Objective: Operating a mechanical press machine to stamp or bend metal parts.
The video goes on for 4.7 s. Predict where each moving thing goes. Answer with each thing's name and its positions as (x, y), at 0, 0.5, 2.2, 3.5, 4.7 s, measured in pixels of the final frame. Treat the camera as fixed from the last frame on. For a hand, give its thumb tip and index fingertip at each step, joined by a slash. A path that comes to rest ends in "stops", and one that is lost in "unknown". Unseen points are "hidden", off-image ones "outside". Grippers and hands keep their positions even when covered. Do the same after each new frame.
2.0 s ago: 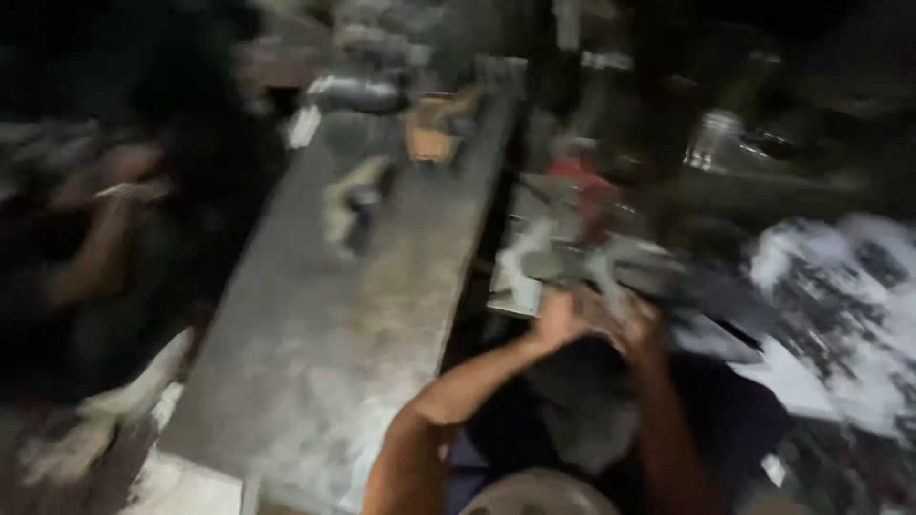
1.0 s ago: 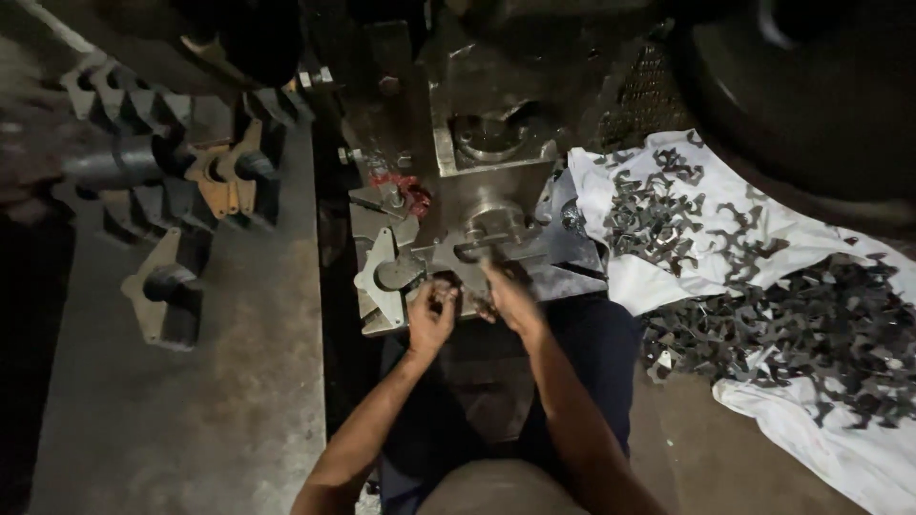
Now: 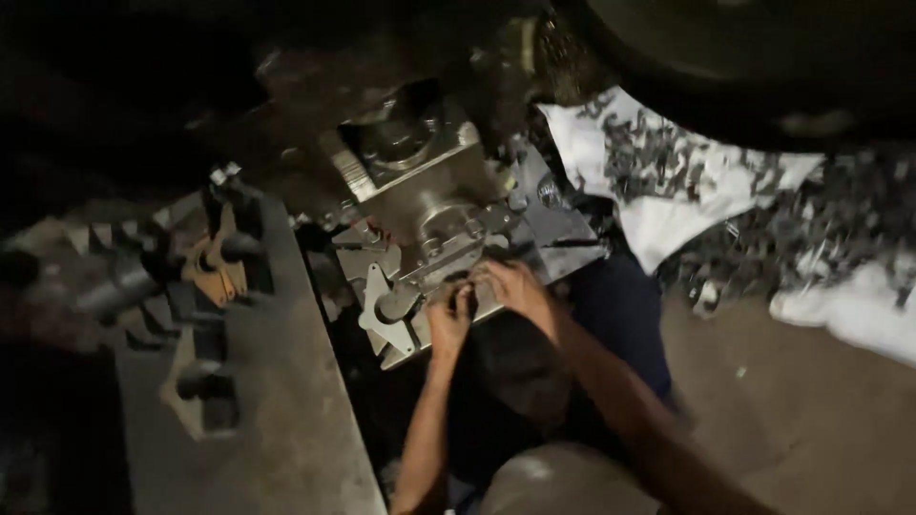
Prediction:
grey notched metal plate: (378, 312) (378, 312) (418, 295) (442, 287) (455, 271)
left hand: (463, 288)/(464, 282) (473, 300)/(473, 294) (409, 311)/(406, 326) (453, 322)/(448, 326) (452, 305)/(454, 300)
right hand: (487, 275)/(475, 268) (492, 270)/(479, 265) (555, 257)/(539, 258) (467, 291)/(466, 311) (490, 286)/(475, 269)

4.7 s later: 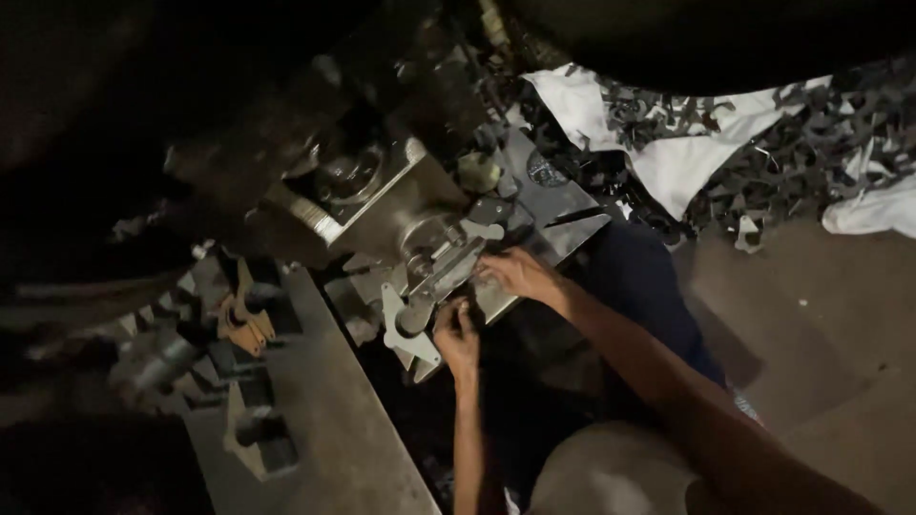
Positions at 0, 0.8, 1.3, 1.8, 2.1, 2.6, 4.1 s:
grey notched metal plate: (455, 267) (465, 270) (505, 232) hidden hidden hidden hidden
grey notched metal plate: (402, 332) (406, 336) (398, 342) (453, 290) (450, 293) (445, 285) (462, 275)
left hand: (461, 301)/(462, 296) (400, 340)/(386, 354) (395, 337)/(392, 341) (437, 282)/(445, 306) (431, 282)/(442, 304) (461, 326)/(450, 322) (455, 315)/(449, 304)
right hand: (493, 275)/(474, 261) (487, 271)/(477, 239) (523, 245)/(511, 237) (479, 302)/(480, 318) (476, 298)/(482, 318) (474, 286)/(472, 307) (486, 292)/(478, 284)

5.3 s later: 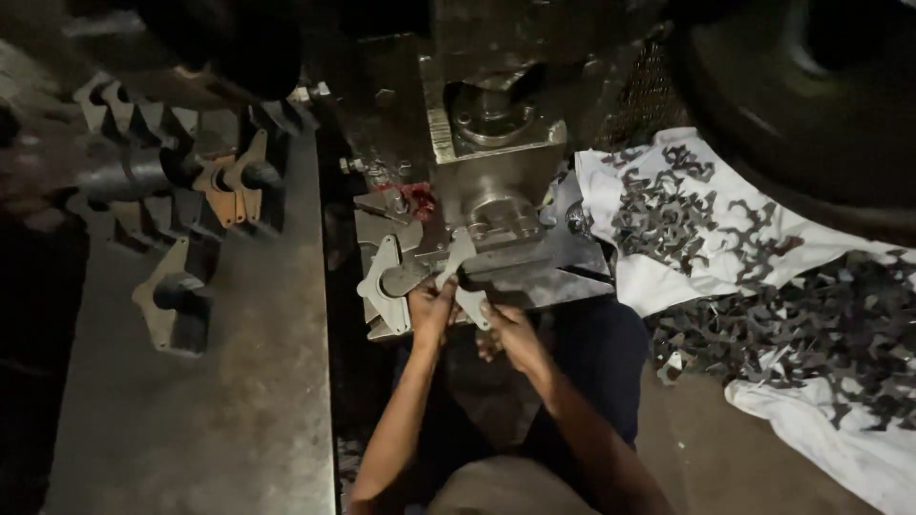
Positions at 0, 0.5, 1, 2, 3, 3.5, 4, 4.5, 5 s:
grey notched metal plate: (458, 279) (459, 262) (481, 279) (483, 265) (502, 253) hidden hidden hidden hidden
grey notched metal plate: (378, 286) (378, 286) (378, 286) (378, 286) (383, 289) (447, 280) (458, 276) (459, 269) (477, 283)
left hand: (454, 275)/(452, 291) (447, 296)/(445, 303) (457, 299)/(446, 284) (467, 296)/(469, 292) (373, 295)/(367, 303) (443, 277)/(443, 293) (444, 260)/(444, 281) (456, 313)/(449, 298) (458, 284)/(458, 278)
right hand: (489, 301)/(477, 317) (478, 282)/(477, 303) (509, 276)/(485, 302) (516, 287)/(509, 273) (529, 267)/(522, 249) (508, 286)/(494, 289) (471, 289)/(463, 299) (477, 278)/(466, 292) (518, 286)/(502, 276)

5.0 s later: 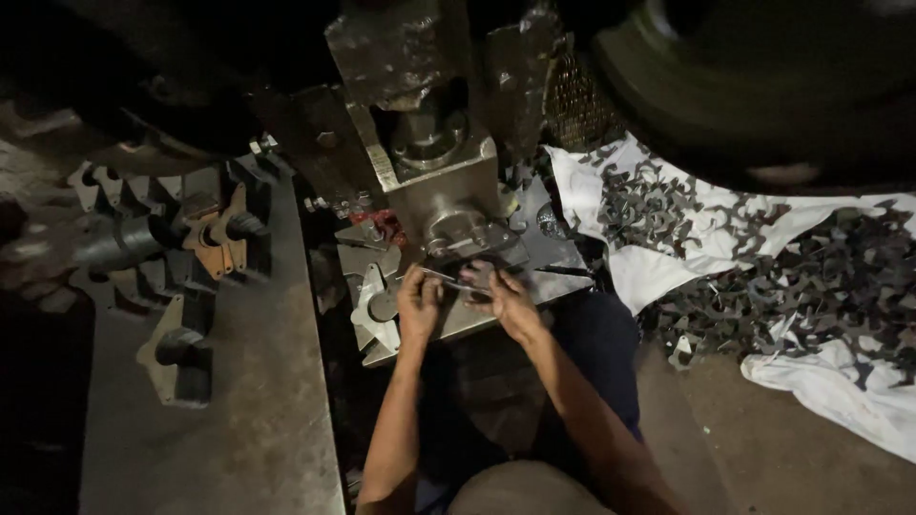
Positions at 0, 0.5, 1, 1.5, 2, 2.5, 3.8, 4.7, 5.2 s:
grey notched metal plate: (458, 282) (447, 283) (434, 272) (438, 273) (440, 272) (435, 276) hidden hidden hidden
grey notched metal plate: (369, 309) (369, 309) (369, 309) (369, 309) (369, 309) (369, 309) (367, 316) (415, 281) (431, 268)
left hand: (439, 286)/(438, 280) (438, 301)/(436, 290) (437, 304)/(437, 296) (441, 305)/(439, 299) (442, 309)/(441, 302) (442, 311)/(440, 305) (360, 313)/(352, 321) (413, 303)/(409, 305) (414, 289)/(412, 269)
right hand: (493, 273)/(477, 268) (466, 309)/(456, 311) (454, 286)/(452, 279) (457, 280)/(455, 272) (459, 278)/(457, 274) (468, 279)/(462, 272) (549, 259)/(527, 274) (432, 285)/(430, 303) (460, 264)/(440, 277)

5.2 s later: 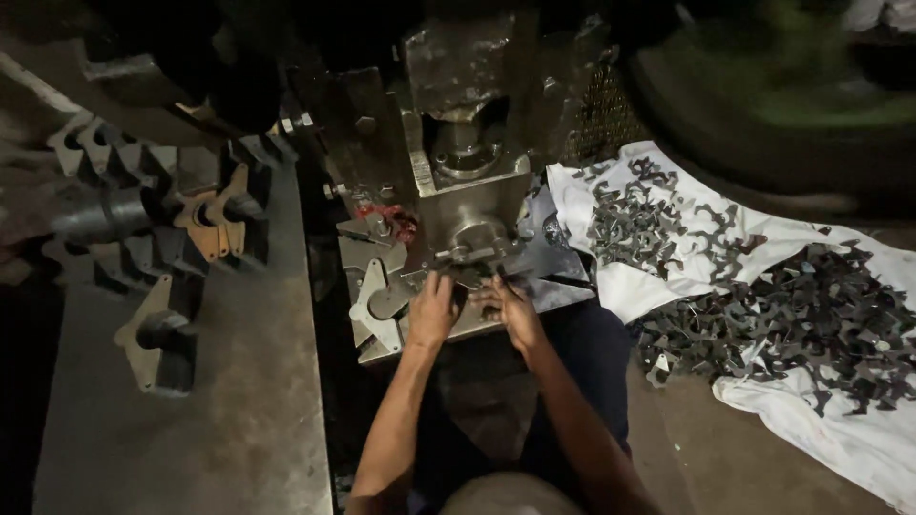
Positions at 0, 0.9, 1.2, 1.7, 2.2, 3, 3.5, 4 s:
grey notched metal plate: (467, 272) (468, 279) (487, 270) (597, 244) hidden hidden hidden hidden
grey notched metal plate: (369, 306) (369, 306) (388, 291) (374, 322) (452, 303) (457, 287) (471, 279) (461, 282)
left hand: (446, 290)/(448, 271) (465, 305)/(469, 301) (398, 309)/(376, 291) (376, 313)/(366, 322) (450, 299)/(448, 320) (449, 308)/(444, 312) (455, 300)/(454, 281) (452, 305)/(455, 302)
right hand: (499, 273)/(474, 282) (493, 293)/(486, 282) (500, 281)/(511, 253) (599, 266)/(568, 261) (480, 313)/(472, 325) (476, 293)/(471, 313) (509, 285)/(486, 297) (479, 310)/(472, 308)

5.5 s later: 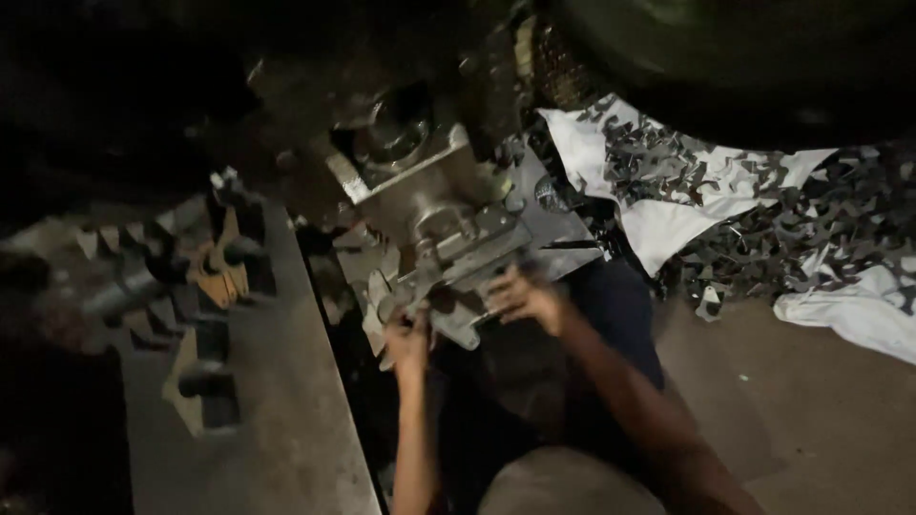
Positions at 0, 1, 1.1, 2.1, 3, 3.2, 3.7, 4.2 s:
grey notched metal plate: (432, 303) (442, 285) (453, 296) (461, 268) (452, 278) (460, 273) (547, 228) hidden
grey notched metal plate: hidden (381, 320) (381, 320) (381, 320) (381, 320) (385, 317) (382, 332) (438, 319)
left hand: (423, 305)/(422, 317) (448, 314)/(439, 309) (450, 312)/(434, 302) (455, 292)/(457, 274) (432, 313)/(431, 304) (380, 321)/(359, 321) (381, 326)/(372, 340) (426, 321)/(420, 321)
right hand: (518, 271)/(496, 291) (472, 279)/(465, 298) (480, 273)/(466, 297) (473, 311)/(468, 308) (477, 284)/(472, 270) (483, 278)/(492, 245) (535, 249)/(526, 242) (471, 325)/(460, 348)

